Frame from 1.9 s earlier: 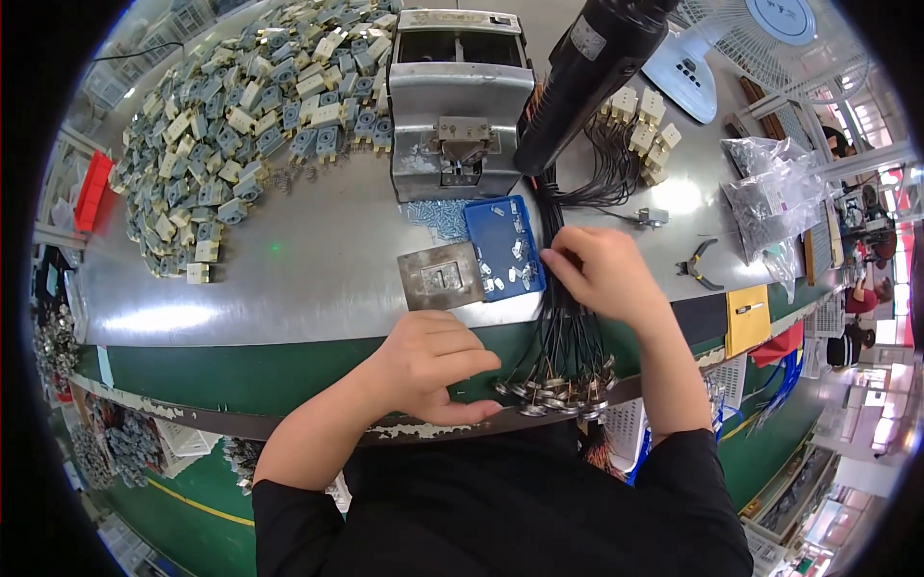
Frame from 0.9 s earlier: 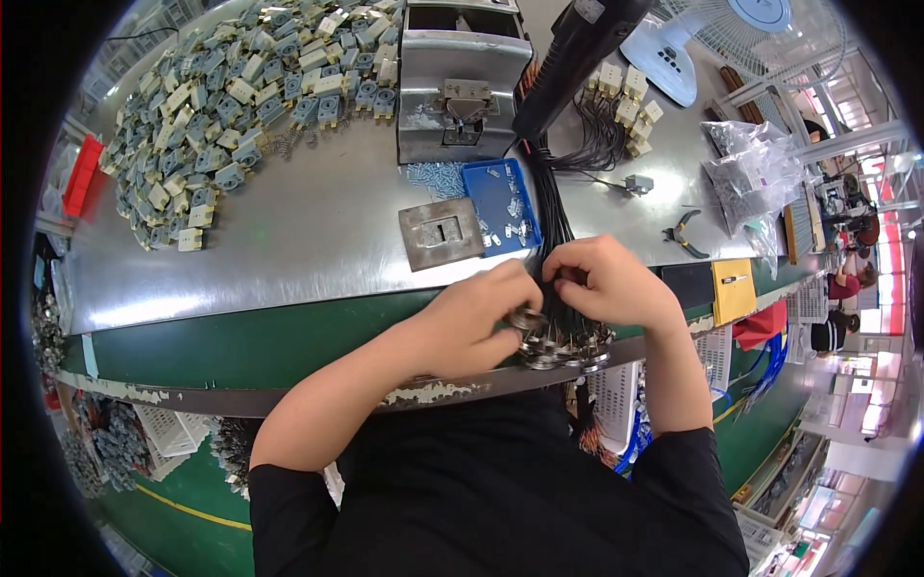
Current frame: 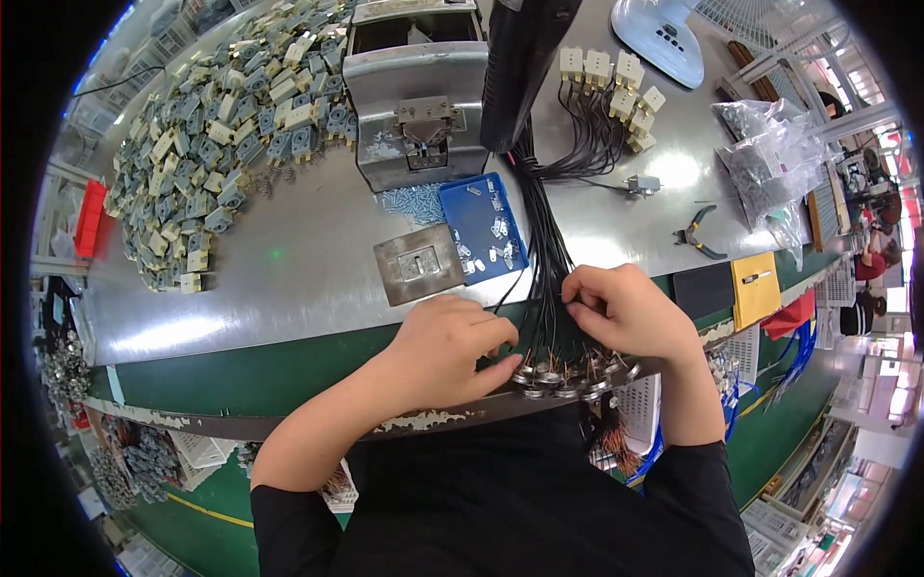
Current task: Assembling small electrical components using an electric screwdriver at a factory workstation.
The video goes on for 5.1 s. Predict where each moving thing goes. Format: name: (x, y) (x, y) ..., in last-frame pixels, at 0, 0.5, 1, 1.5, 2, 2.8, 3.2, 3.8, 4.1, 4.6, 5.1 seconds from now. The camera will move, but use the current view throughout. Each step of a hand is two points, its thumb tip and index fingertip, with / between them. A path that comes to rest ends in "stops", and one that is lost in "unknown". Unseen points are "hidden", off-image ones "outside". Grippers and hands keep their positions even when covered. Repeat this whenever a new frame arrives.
round metal capsule with black lead: (498, 355) (504, 372) (383, 270) (364, 287) (369, 275) (426, 286) (429, 273) (432, 254) (433, 250) (396, 236) (406, 246)
left hand: (503, 360)/(503, 349) (504, 379)/(514, 359) (405, 279)/(400, 241) (397, 304)/(378, 272) (395, 303)/(387, 274) (455, 315)/(456, 280) (480, 320)/(472, 294) (420, 236)/(443, 246) (431, 225)/(445, 234) (416, 246)/(427, 238) (428, 247)/(438, 264)
right hand: (576, 312)/(579, 302) (618, 238)/(623, 236) (459, 265)/(442, 248) (424, 282)/(412, 269) (435, 279)/(425, 268) (436, 313)/(470, 284) (469, 292)/(504, 265) (487, 229)/(461, 222) (483, 243)/(447, 213) (450, 238)/(416, 210) (460, 250)/(426, 226)

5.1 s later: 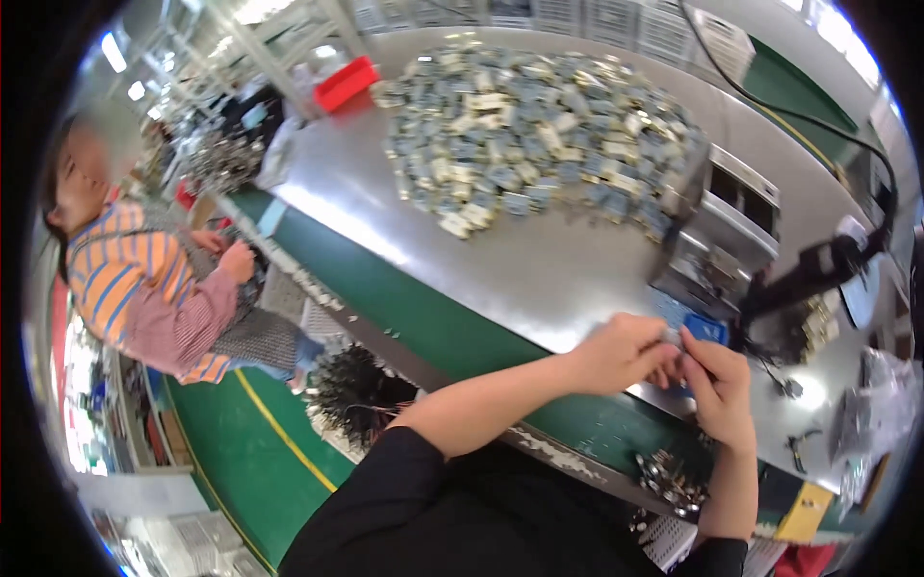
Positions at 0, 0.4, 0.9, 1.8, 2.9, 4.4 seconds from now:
round metal capsule with black lead: (671, 339) (729, 343) (715, 365) (722, 345) (714, 362) (743, 343)
grey and cream switch housing: (455, 225) (455, 225) (451, 222) (436, 269) (418, 280) (586, 311)
left hand: (671, 346)/(664, 360) (588, 284)/(575, 257) (474, 245)/(461, 223) (434, 246)/(449, 242) (418, 258)/(432, 257) (572, 301)/(589, 283)
right hand: (688, 361)/(680, 333) (713, 385)/(718, 341) (719, 374)/(710, 362) (709, 348)/(709, 335) (699, 371)/(704, 354) (710, 358)/(717, 354)

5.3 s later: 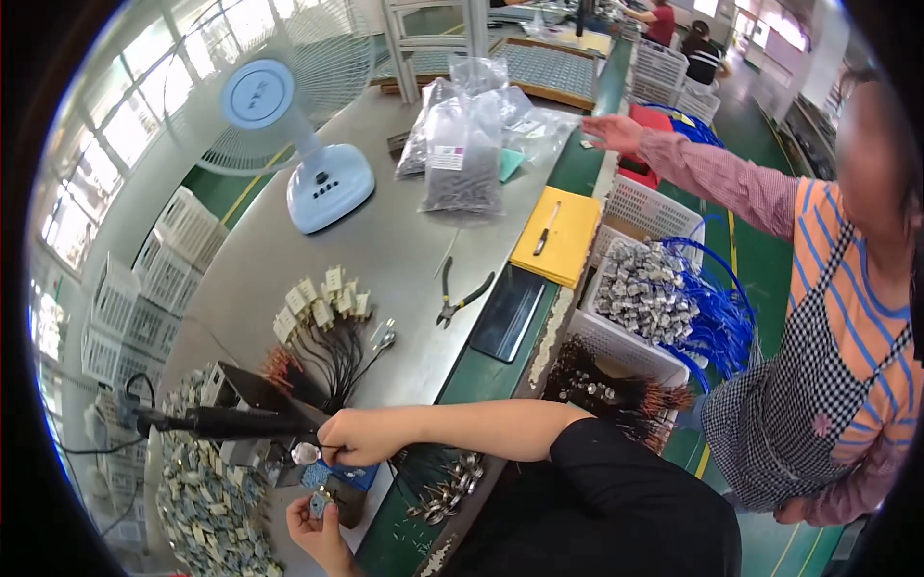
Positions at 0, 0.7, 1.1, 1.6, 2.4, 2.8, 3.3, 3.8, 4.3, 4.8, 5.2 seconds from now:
round metal capsule with black lead: (305, 453) (306, 442) (315, 422) (350, 402) (306, 458) (312, 455) (371, 420) (365, 411) (360, 407) (368, 425) (359, 433)
grey and cream switch housing: (319, 502) (321, 495) (317, 518) (316, 507) (284, 538) (342, 500) (350, 490) (340, 496) (341, 495) (346, 500) (333, 507)
left hand: (328, 506)/(306, 496) (333, 501)/(309, 493) (331, 522)/(307, 515) (345, 507)/(310, 494) (273, 532)/(288, 546) (369, 499)/(333, 506) (369, 495)/(342, 480) (361, 494)/(346, 487) (357, 490)/(343, 485) (366, 495)/(348, 487) (316, 518)/(307, 518)
right hand: (346, 462)/(335, 463) (346, 458)/(337, 460) (341, 452)/(329, 452) (348, 444)/(338, 446) (343, 467)/(331, 467) (350, 464)/(336, 464) (366, 442)/(355, 446) (361, 431)/(358, 434) (366, 434)/(362, 437) (371, 454)/(377, 445) (364, 443)/(380, 452)

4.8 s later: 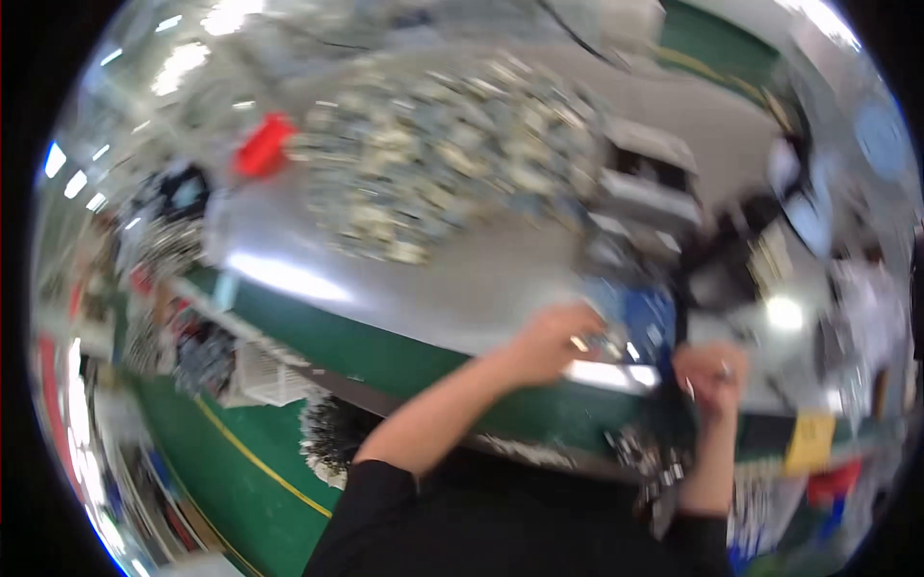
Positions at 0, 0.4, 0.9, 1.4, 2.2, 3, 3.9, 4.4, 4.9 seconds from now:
round metal capsule with black lead: (722, 372) (723, 371) (711, 378) (708, 369) (680, 330) (681, 338) (628, 340) (600, 337) (610, 342)
left hand: (599, 358)/(601, 335) (563, 316)/(561, 306) (512, 244)/(509, 231) (524, 247)/(517, 242) (561, 294)/(571, 308) (579, 310)/(583, 306) (608, 361)/(610, 317) (600, 353)/(607, 321) (612, 365)/(617, 335)
right hand: (695, 382)/(692, 378) (724, 385)/(702, 393) (711, 381)/(693, 393) (709, 378)/(692, 391) (679, 352)/(666, 352) (693, 353)/(679, 352) (649, 351)/(647, 340) (625, 345)/(621, 336) (638, 346)/(636, 337)

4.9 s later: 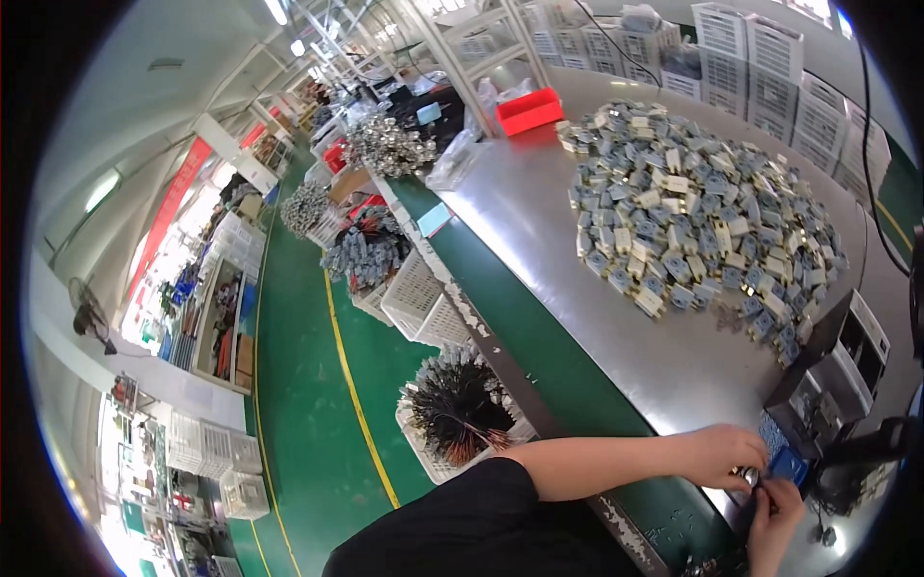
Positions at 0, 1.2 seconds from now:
right hand: (766, 491)/(768, 482) (786, 481)/(788, 476)

